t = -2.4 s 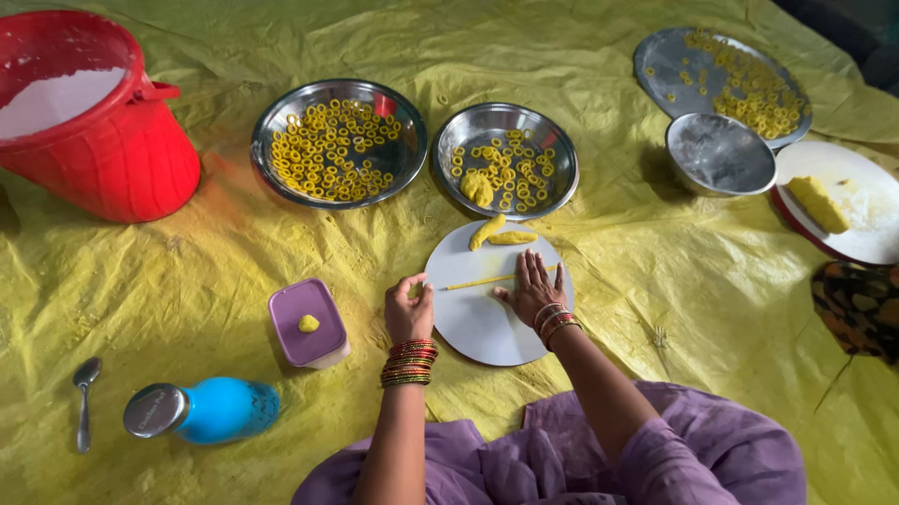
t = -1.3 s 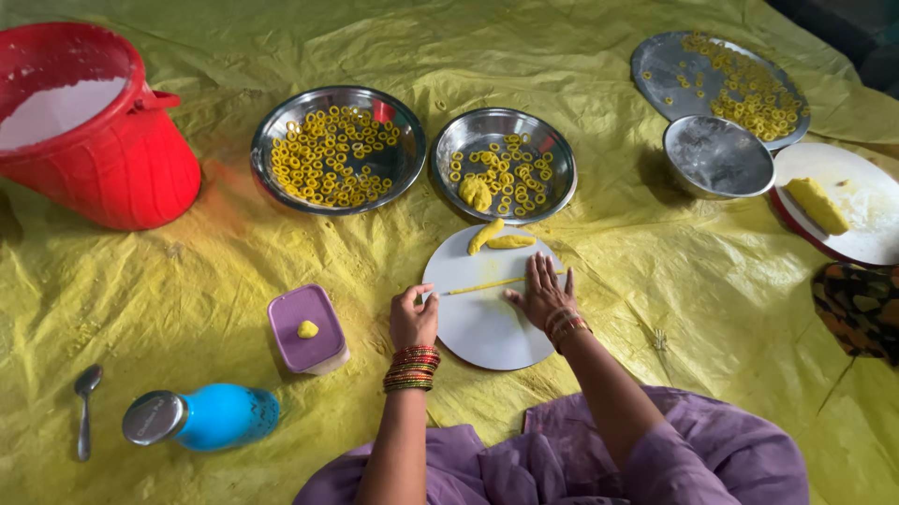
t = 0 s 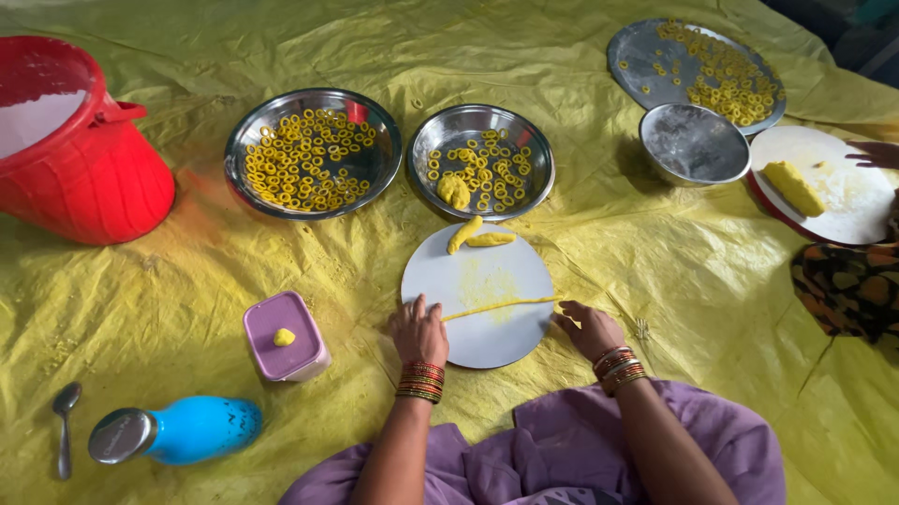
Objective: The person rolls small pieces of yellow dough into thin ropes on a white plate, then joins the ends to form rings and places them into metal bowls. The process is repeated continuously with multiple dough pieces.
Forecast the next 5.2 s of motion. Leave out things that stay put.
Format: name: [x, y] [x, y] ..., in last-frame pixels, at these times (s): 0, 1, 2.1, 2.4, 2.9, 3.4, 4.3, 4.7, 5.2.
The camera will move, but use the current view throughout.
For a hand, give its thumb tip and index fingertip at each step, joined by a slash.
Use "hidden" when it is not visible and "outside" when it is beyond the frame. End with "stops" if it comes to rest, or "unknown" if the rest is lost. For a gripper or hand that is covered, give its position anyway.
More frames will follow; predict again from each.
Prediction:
thin yellow dough rope: [503, 303] [470, 311] [469, 304] [468, 304] [478, 308] [488, 313] [483, 299] [471, 307] [468, 306]
left hand: [442, 323]/[437, 306] [407, 320]/[411, 314] [404, 293]/[396, 281] [400, 292]/[397, 282] [417, 301]/[413, 292] [428, 314]/[419, 294] [418, 317]/[421, 313] [396, 316]/[401, 312] [400, 319]/[406, 311]
right hand: [555, 317]/[559, 303] [456, 364]/[461, 312] [446, 337]/[476, 291] [446, 338]/[478, 291] [481, 334]/[508, 291] [490, 362]/[517, 315] [517, 326]/[529, 298] [474, 335]/[503, 290] [480, 339]/[505, 292]

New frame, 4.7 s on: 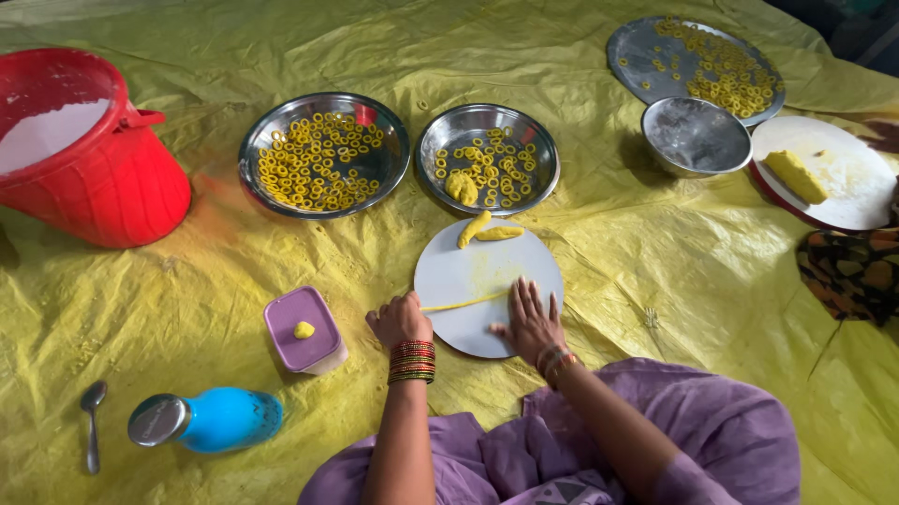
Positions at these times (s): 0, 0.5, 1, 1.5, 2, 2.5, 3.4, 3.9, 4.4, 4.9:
right hand: [487, 326]/[514, 283] [493, 330]/[516, 284] [501, 340]/[523, 289] [503, 320]/[526, 273] [501, 298]/[527, 253] [506, 294]/[532, 253] [531, 337]/[549, 285] [541, 269]/[563, 233] [507, 294]/[523, 252] [509, 305]/[525, 262]

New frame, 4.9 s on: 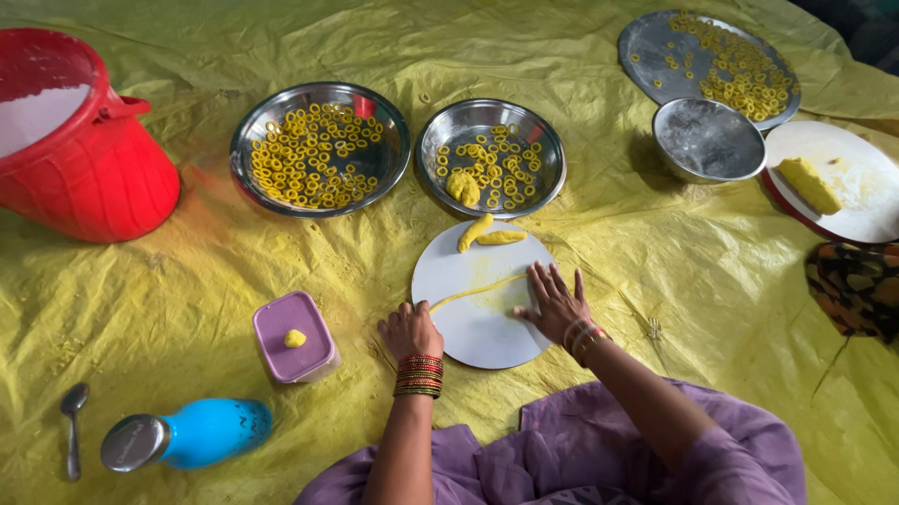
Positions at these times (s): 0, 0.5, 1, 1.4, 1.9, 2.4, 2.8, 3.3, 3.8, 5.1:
thin yellow dough rope: [487, 288] [491, 289] [511, 292] [522, 329] [510, 325] [513, 321] [508, 320] [506, 337] stops
small yellow dough ring: hidden hidden hidden hidden hidden hidden hidden [458, 310] [483, 315] [494, 313]
left hand: [424, 319]/[421, 309] [423, 318]/[423, 312] [461, 323]/[457, 313] [475, 317]/[478, 309] [474, 312]/[473, 301] [486, 320]/[482, 296] [477, 324]/[472, 298] [464, 313]/[453, 298] [482, 322]/[477, 306] [496, 321]/[482, 292]
right hand: [512, 310]/[531, 265] [544, 314]/[556, 287] [500, 334]/[504, 293] [496, 331]/[489, 320] [495, 333]/[486, 319] [502, 323]/[488, 317] [503, 323]/[491, 320] [492, 339]/[488, 302] [498, 328]/[501, 318] [501, 315]/[504, 307]

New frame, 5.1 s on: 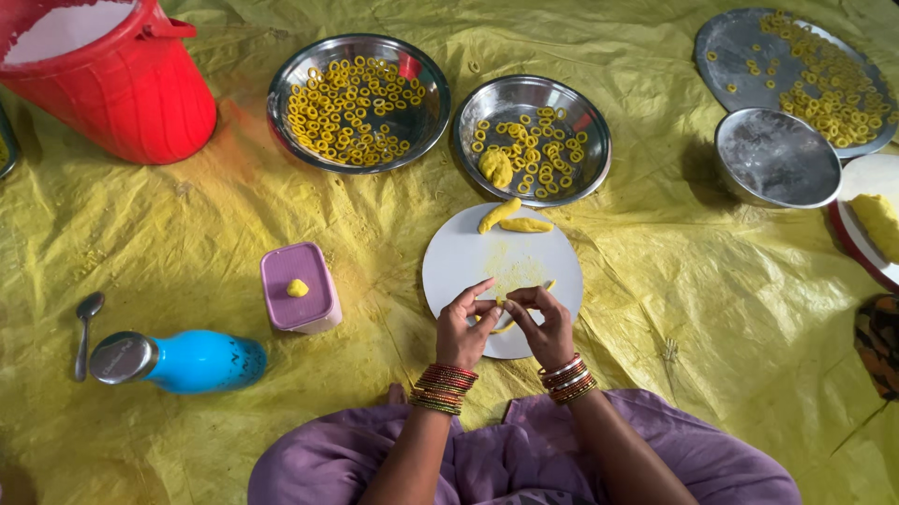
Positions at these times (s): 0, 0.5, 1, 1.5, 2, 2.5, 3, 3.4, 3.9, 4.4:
thin yellow dough rope: [508, 325] [508, 325] [508, 325] [508, 325] [508, 325] [508, 325] [511, 324] [513, 314] [513, 312] [521, 306]
small yellow dough ring: [501, 302] [500, 302] [506, 307] [502, 310] [498, 306] [506, 301] [550, 207] hidden hidden hidden
left hand: [500, 310]/[493, 278] [497, 307]/[493, 279] [499, 311]/[494, 282] [494, 307]/[495, 284] [491, 304]/[486, 286] [473, 323]/[483, 309] [475, 328]/[476, 326] [491, 316]/[483, 311] [503, 318]/[507, 306] [504, 322]/[505, 305]
right hand: [508, 305]/[513, 297] [515, 303]/[509, 299] [514, 297]/[503, 294] [514, 299]/[496, 304] [507, 309]/[499, 307] [512, 303]/[511, 301] [549, 212]/[545, 198] [537, 270]/[535, 246] [504, 332]/[516, 298] [516, 313]/[519, 301]

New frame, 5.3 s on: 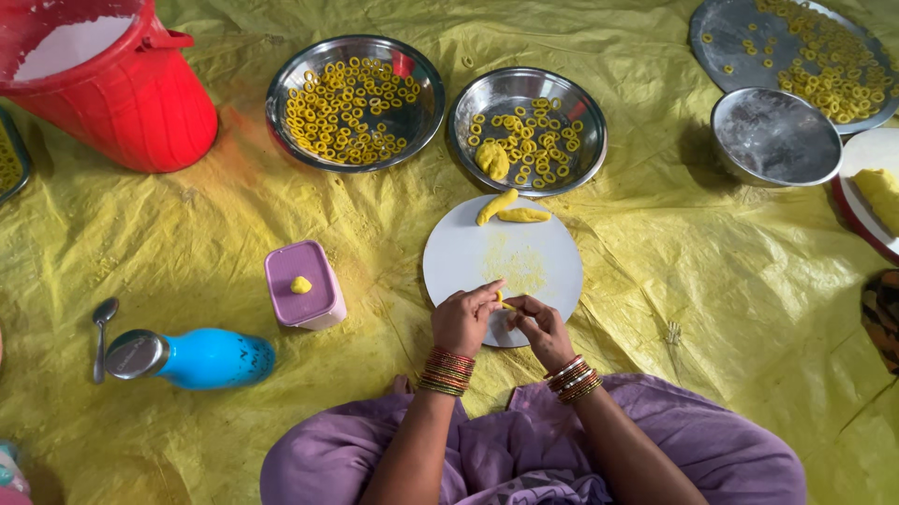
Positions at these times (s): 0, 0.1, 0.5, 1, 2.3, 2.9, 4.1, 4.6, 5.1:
thin yellow dough rope: [507, 306] [508, 308] [512, 296] [501, 322] [501, 325] [512, 323] [517, 303] [503, 305] [504, 305]
small yellow dough ring: hidden hidden [471, 283] [490, 287] [512, 304] hidden hidden hidden hidden
left hand: [493, 303]/[500, 278] [492, 300]/[504, 278] [474, 284]/[463, 265] [487, 292]/[472, 267] [491, 290]/[491, 277] [481, 313]/[482, 317] [505, 322]/[502, 304] [492, 294]/[489, 280] [499, 299]/[499, 283]
right hand: [513, 315]/[504, 306] [515, 316]/[504, 307] [518, 307]/[508, 294] [509, 319]/[506, 309] [526, 305]/[518, 304] [549, 182]/[543, 170] [537, 297]/[531, 288] [519, 314]/[510, 306] [513, 314]/[504, 306]

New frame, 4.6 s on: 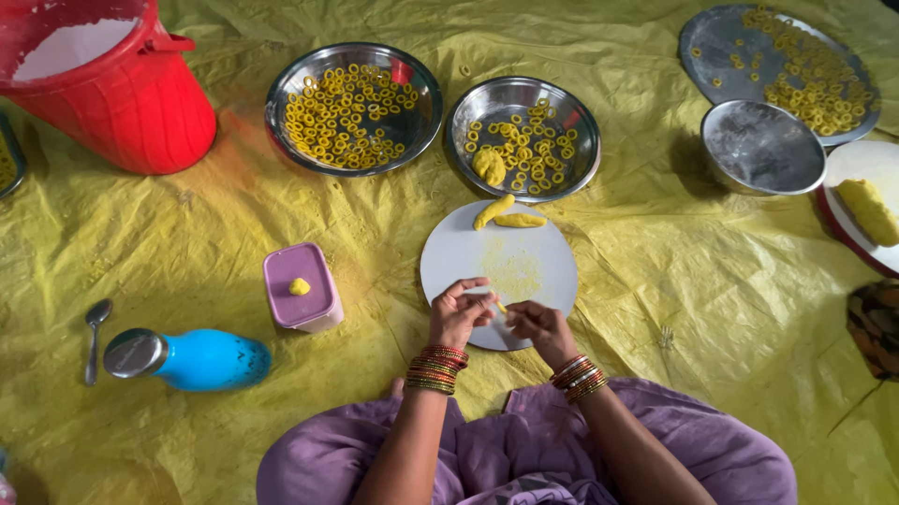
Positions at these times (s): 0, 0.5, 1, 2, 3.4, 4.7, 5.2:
thin yellow dough rope: [501, 307] [502, 307] [507, 307] [515, 315] [521, 323] [521, 320] [510, 308]
small yellow dough ring: hidden hidden hidden [501, 300] [455, 297] hidden hidden
left hand: [491, 296]/[488, 283] [498, 301]/[499, 285] [498, 302]/[502, 280] [501, 302]/[492, 279] [441, 277]/[436, 258] [453, 278]/[449, 264] [506, 318]/[506, 308]
right hand: [517, 317]/[508, 309] [511, 316]/[502, 308] [515, 312]/[505, 306] [520, 314]/[520, 310] [491, 263]/[482, 255] [517, 334]/[525, 305] [533, 305]/[529, 304]

